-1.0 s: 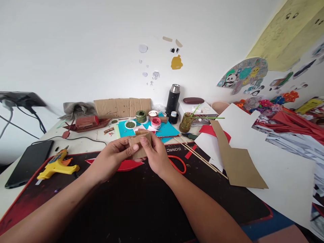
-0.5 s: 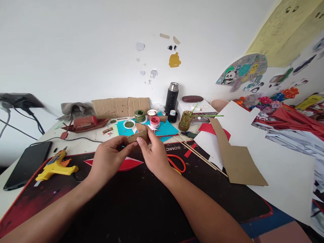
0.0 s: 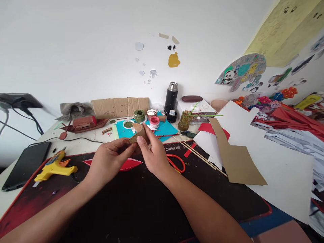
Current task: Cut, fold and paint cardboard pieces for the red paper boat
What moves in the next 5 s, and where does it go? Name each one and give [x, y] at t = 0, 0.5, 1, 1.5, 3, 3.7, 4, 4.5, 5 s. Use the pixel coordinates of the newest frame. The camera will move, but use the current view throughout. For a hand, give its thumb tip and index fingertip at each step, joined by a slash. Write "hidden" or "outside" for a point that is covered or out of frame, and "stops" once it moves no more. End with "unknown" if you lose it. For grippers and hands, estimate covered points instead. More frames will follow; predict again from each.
small brown cardboard piece: [139, 134] [131, 139] [141, 143] [137, 142] [135, 135] [134, 135] [134, 138] [133, 139] [137, 139]
left hand: [139, 144]/[138, 149] [144, 148]/[142, 154] [143, 148]/[140, 152] [145, 150]/[144, 153] [125, 130]/[120, 136] [122, 131]/[119, 138] [126, 136]/[122, 141] [129, 138]/[124, 143] [126, 137]/[122, 145]
right hand: [136, 136]/[140, 120] [142, 138]/[132, 128] [143, 132]/[136, 126] [141, 134]/[131, 128] [143, 129]/[139, 132] [147, 126]/[141, 128] [142, 129]/[138, 133] [141, 129]/[137, 138] [148, 125]/[142, 128]

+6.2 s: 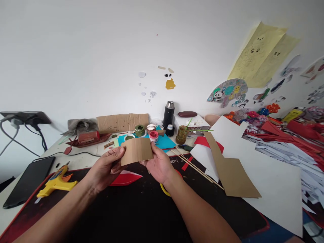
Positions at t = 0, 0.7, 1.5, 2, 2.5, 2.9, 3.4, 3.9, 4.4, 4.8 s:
small brown cardboard piece: [137, 151] [136, 153] [133, 152] [131, 149] [138, 156] [129, 148] [134, 155] [136, 151] [133, 155] [131, 160]
red paper boat: [123, 178] [123, 178] [123, 178] [123, 178] [123, 178] [123, 178] [123, 178] [123, 178] [123, 178] [113, 179]
left hand: [127, 148]/[123, 155] [126, 149]/[125, 154] [126, 148]/[123, 152] [131, 147]/[125, 145] [136, 155]/[135, 138] [130, 146]/[125, 130] [133, 154]/[130, 135] [112, 175]/[118, 141] [105, 185]/[112, 164] [108, 180]/[110, 179]
right hand: [149, 139]/[144, 142] [147, 141]/[143, 144] [146, 142]/[141, 149] [141, 152]/[143, 136] [144, 152]/[138, 146] [140, 150]/[138, 143] [130, 161]/[133, 143] [141, 149]/[137, 144] [140, 150]/[135, 149] [133, 158]/[133, 149]

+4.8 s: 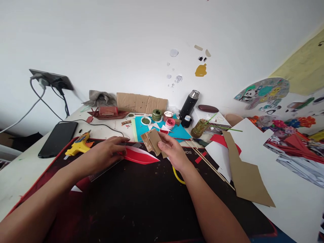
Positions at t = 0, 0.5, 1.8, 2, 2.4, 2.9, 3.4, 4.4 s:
small brown cardboard piece: [152, 142] [146, 149] [144, 153] [143, 154] [142, 155] [140, 157] [141, 160] [142, 162]
red paper boat: [138, 156] [144, 161] [141, 163] [140, 163] [138, 164] [138, 166] [144, 165] [147, 165]
left hand: [126, 155]/[128, 154] [129, 154]/[135, 157] [129, 156]/[136, 157] [130, 157]/[133, 160] [130, 158]/[131, 160] [134, 157]/[135, 145] [140, 153]/[138, 153] [142, 162]/[146, 156]
right hand: [158, 141]/[153, 132] [148, 150]/[143, 140] [144, 159]/[144, 141] [142, 162]/[140, 144] [141, 163]/[139, 145] [140, 165]/[136, 148] [147, 151]/[143, 146] [150, 156]/[145, 155]

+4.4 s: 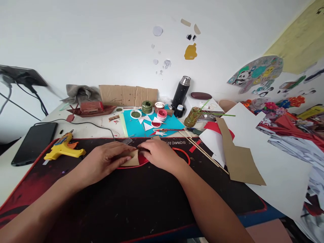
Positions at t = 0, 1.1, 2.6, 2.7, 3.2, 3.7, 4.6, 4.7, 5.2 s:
small brown cardboard piece: [132, 159] [127, 153] [129, 154] [126, 154] [128, 153] [134, 148] [136, 141] [135, 141] [132, 135]
red paper boat: [138, 161] [128, 156] [131, 157] [129, 158] [130, 157] [127, 154] [122, 142] [122, 142] [116, 140]
left hand: [131, 158]/[137, 152] [111, 143]/[117, 137] [121, 152]/[127, 148] [117, 149]/[123, 142] [117, 151]/[120, 144] [115, 158]/[120, 141] [126, 149]/[126, 136] [127, 150]/[127, 136] [121, 147]/[118, 131]
right hand: [141, 151]/[137, 150] [145, 139]/[142, 142] [141, 143]/[139, 144] [142, 144]/[138, 143] [141, 150]/[134, 147] [145, 144]/[138, 142] [148, 139]/[139, 137] [148, 140]/[139, 137] [147, 130]/[146, 133]

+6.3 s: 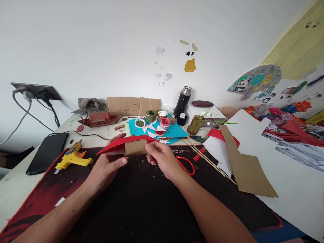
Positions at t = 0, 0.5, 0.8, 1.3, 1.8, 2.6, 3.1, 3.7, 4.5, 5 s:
small brown cardboard piece: [136, 148] [129, 146] [131, 155] [133, 153] [132, 155] [133, 155] [132, 155] [127, 151] [166, 126] [158, 131]
red paper boat: [130, 142] [120, 141] [128, 150] [132, 153] [131, 154] [131, 154] [131, 155] [127, 154] [131, 152] [138, 151]
left hand: [131, 154]/[127, 132] [124, 145]/[122, 129] [122, 148]/[124, 132] [135, 149]/[132, 138] [135, 151]/[132, 139] [136, 152]/[132, 140] [136, 152]/[132, 140] [128, 144]/[126, 138] [126, 142]/[128, 142] [131, 147]/[126, 139]
right hand: [144, 143]/[147, 153] [144, 144]/[146, 150] [143, 147]/[144, 138] [133, 156]/[136, 146] [132, 160]/[135, 146] [133, 161]/[135, 147] [132, 160]/[134, 147] [136, 160]/[134, 145] [164, 130]/[162, 139] [158, 133]/[156, 139]

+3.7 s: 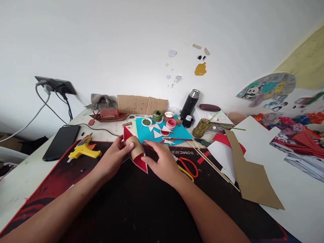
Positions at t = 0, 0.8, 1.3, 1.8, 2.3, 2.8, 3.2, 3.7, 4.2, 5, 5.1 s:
small brown cardboard piece: [135, 147] [173, 127] [165, 131] [143, 149] [143, 156] [141, 150] [140, 150] [143, 157] [141, 161] [140, 164] [142, 165]
red paper boat: [135, 150] [138, 148] [144, 148] hidden hidden hidden hidden hidden hidden hidden hidden
left hand: [136, 140]/[134, 135] [135, 139]/[135, 139] [138, 144]/[133, 136] [140, 148]/[139, 149] [147, 155]/[146, 151] [146, 151]/[144, 147] [143, 145]/[142, 144] [147, 152]/[145, 149] [144, 148]/[141, 153] [146, 148]/[142, 150] [148, 150]/[143, 151]
right hand: [141, 157]/[141, 142] [171, 131]/[168, 139] [165, 133]/[161, 139] [144, 150]/[151, 160] [144, 152]/[153, 160] [145, 150]/[149, 157] [143, 151]/[146, 157] [146, 150]/[149, 156] [144, 151]/[147, 155] [143, 152]/[152, 159] [145, 149]/[153, 156]

